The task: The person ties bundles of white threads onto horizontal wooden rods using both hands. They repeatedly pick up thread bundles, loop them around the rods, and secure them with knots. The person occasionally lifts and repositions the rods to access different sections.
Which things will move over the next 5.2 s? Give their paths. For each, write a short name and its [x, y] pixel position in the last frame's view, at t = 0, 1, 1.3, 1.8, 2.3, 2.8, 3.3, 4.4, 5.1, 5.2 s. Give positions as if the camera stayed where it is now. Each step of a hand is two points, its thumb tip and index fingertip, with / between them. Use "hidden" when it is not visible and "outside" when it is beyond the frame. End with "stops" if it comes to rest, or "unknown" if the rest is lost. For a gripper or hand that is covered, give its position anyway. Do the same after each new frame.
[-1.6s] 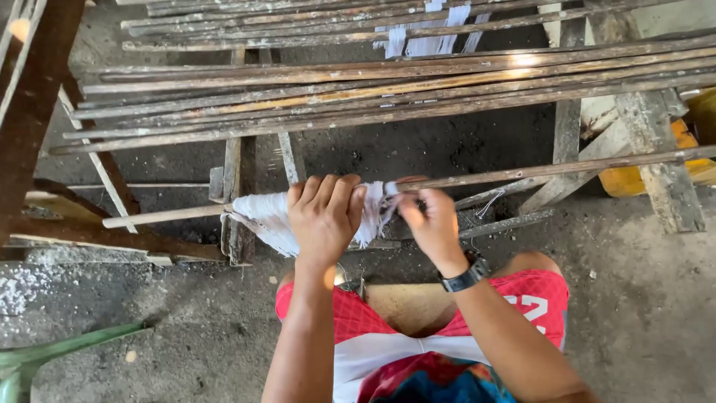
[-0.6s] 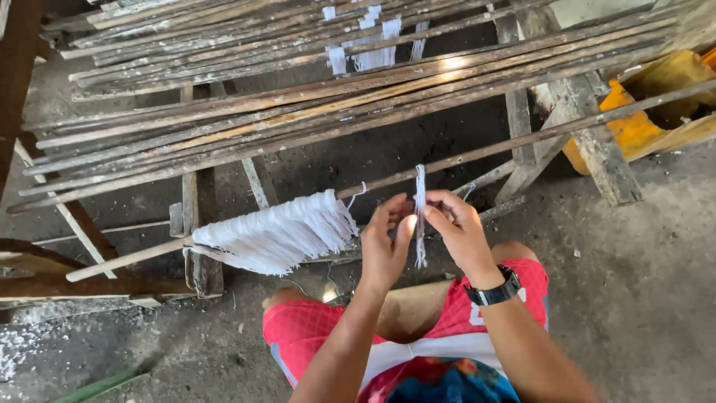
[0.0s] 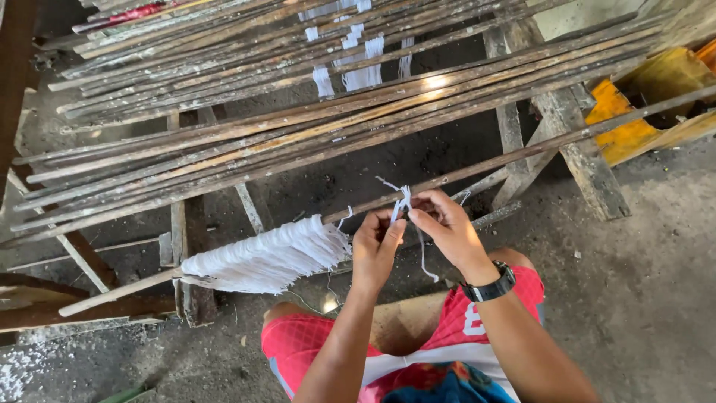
small white thread bundle: [403, 208] [419, 213] [421, 216] [423, 212] [458, 193] [458, 193] [447, 209] [444, 195] stops
left hand: [399, 220]/[398, 216] [411, 237]/[409, 229] [405, 224]/[402, 208] [416, 225]/[417, 219] [393, 225]/[389, 223] [380, 232]/[382, 231] [365, 231]/[380, 235] [333, 263]/[332, 247] [345, 248]/[343, 229] [338, 245]/[334, 228]
right hand: [410, 213]/[411, 201] [421, 226]/[421, 225] [429, 222]/[422, 215] [418, 206]/[419, 203] [394, 223]/[388, 209] [384, 237]/[385, 242] [464, 204]/[466, 195] [332, 232]/[350, 258] [366, 220]/[374, 233] [374, 215]/[373, 227]

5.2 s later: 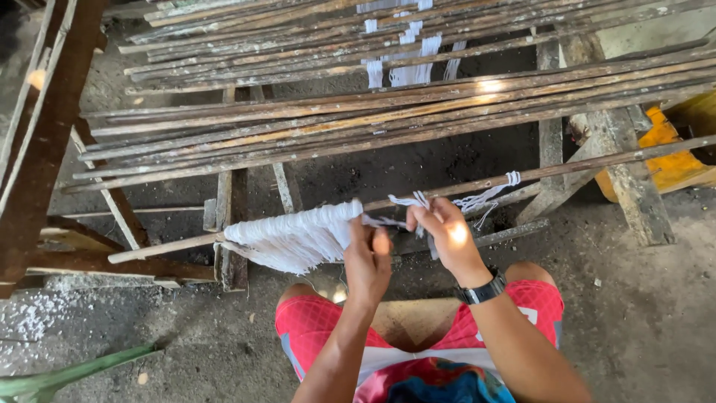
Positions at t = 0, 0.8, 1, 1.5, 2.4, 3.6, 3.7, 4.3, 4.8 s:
white thread strands: [420, 213] [419, 235] [421, 234] [421, 242] [419, 240] [415, 220] [414, 232] [422, 231] [427, 231]
left hand: [379, 230]/[375, 214] [418, 222]/[418, 219] [413, 225]/[412, 225] [412, 239]/[408, 239] [418, 245]/[415, 248] [411, 246]/[403, 237] [413, 257]/[402, 252] [397, 248]/[403, 230] [422, 229]/[408, 206]
right hand: [416, 206]/[412, 218] [423, 231]/[422, 225] [424, 230]/[426, 224] [418, 248]/[421, 237] [420, 258]/[427, 249] [400, 231]/[403, 226] [397, 229]/[399, 228] [420, 242]/[421, 234] [426, 237]/[424, 236]

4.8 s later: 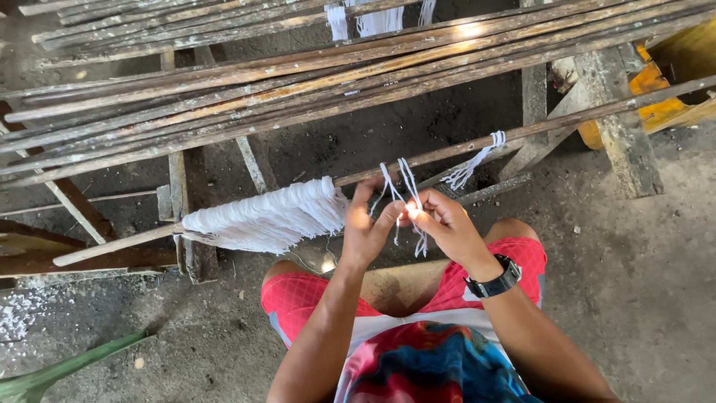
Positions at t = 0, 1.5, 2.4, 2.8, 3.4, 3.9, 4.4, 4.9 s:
long white thread strands: hidden hidden [392, 190] [384, 206] [404, 194] [400, 192] [408, 199] [415, 197]
short white thread tuft: hidden hidden [364, 183] [356, 182] hidden hidden [390, 179] [379, 186]
left hand: [402, 202]/[386, 178] [334, 240]/[335, 223] [354, 217]/[342, 189] [349, 212]/[358, 192] [373, 216]/[362, 181] [376, 248]/[380, 238] [397, 187]/[392, 183] [390, 184]/[388, 187]
right hand: [407, 211]/[404, 210] [332, 205]/[342, 189] [401, 182]/[405, 180] [373, 194]/[380, 196] [392, 187]/[394, 183] [385, 198]/[384, 188] [415, 192]/[417, 188] [416, 192]/[418, 184]

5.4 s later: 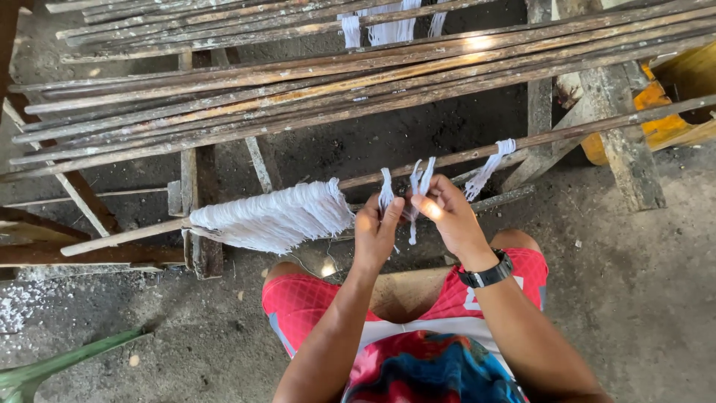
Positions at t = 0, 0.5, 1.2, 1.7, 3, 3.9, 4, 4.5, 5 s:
long white thread strands: [421, 196] [427, 204] [419, 206] [414, 197] [422, 216] [423, 216] [422, 215] [420, 223] [421, 210]
short white thread tuft: [387, 193] [371, 190] [380, 193] stops
left hand: [402, 200]/[403, 209] [346, 210]/[366, 215] [369, 217]/[366, 197] [424, 246]/[402, 217] [420, 220]/[415, 208] [416, 211]/[413, 211] [409, 201]/[413, 207] [413, 220]/[408, 211] [412, 237]/[401, 240]
right hand: [409, 198]/[414, 194] [409, 195]/[397, 197] [404, 201]/[395, 218] [406, 201]/[389, 196] [428, 205]/[426, 198] [419, 223]/[421, 220] [418, 218]/[420, 217] [419, 223]/[422, 219] [400, 209]/[395, 205]

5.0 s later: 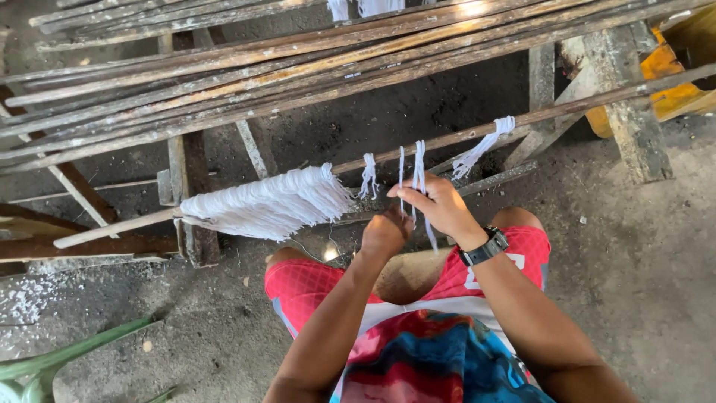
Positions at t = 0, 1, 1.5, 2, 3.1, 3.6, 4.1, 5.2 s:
long white thread strands: [418, 190] [415, 190] [416, 186] [414, 187] [423, 192] [415, 196] [413, 190] [436, 195]
left hand: [410, 218]/[400, 221] [416, 222]/[406, 222] [410, 216]/[402, 219] [403, 227]/[398, 229] [419, 196]/[413, 183] [422, 210]/[417, 199] [410, 200]/[414, 204] [393, 205]/[396, 198]
right hand: [395, 190]/[391, 186] [413, 206]/[412, 197] [411, 202]/[413, 196] [394, 198]/[391, 201] [433, 200]/[430, 194] [430, 206]/[431, 197] [427, 213]/[426, 196] [448, 200]/[435, 198]

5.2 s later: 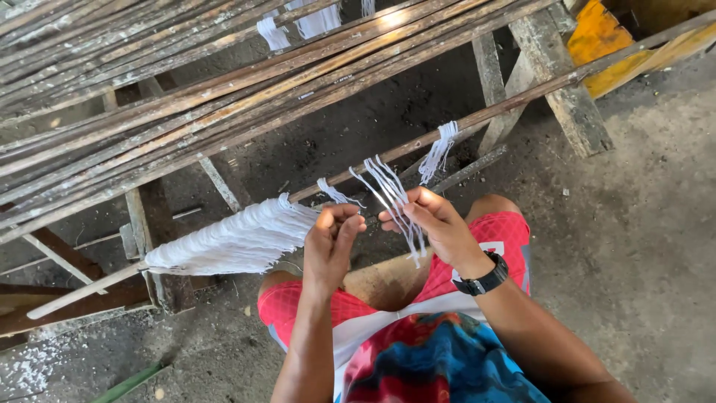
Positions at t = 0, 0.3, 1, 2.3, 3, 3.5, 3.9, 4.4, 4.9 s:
bare wooden rod: hidden hidden hidden [384, 196] [384, 230] [399, 238] [402, 220] [417, 219] [573, 205]
small white thread bundle: [437, 153] [437, 153] [437, 153] [467, 147] [465, 150] [461, 144] [456, 136] [465, 170] [637, 125]
left hand: [353, 219]/[356, 211] [347, 219]/[359, 211] [266, 144]/[256, 129] [298, 317]/[298, 319] [302, 322]/[301, 326] [318, 337]/[317, 335] [321, 322]/[323, 321] [350, 275]/[341, 252] [317, 195]/[305, 186]
right hand: [405, 205]/[394, 205] [412, 203]/[394, 206] [452, 152]/[472, 108] [489, 100]/[490, 104] [492, 101]/[488, 101] [489, 106]/[489, 103] [468, 123]/[472, 123] [488, 99]/[458, 110] outside

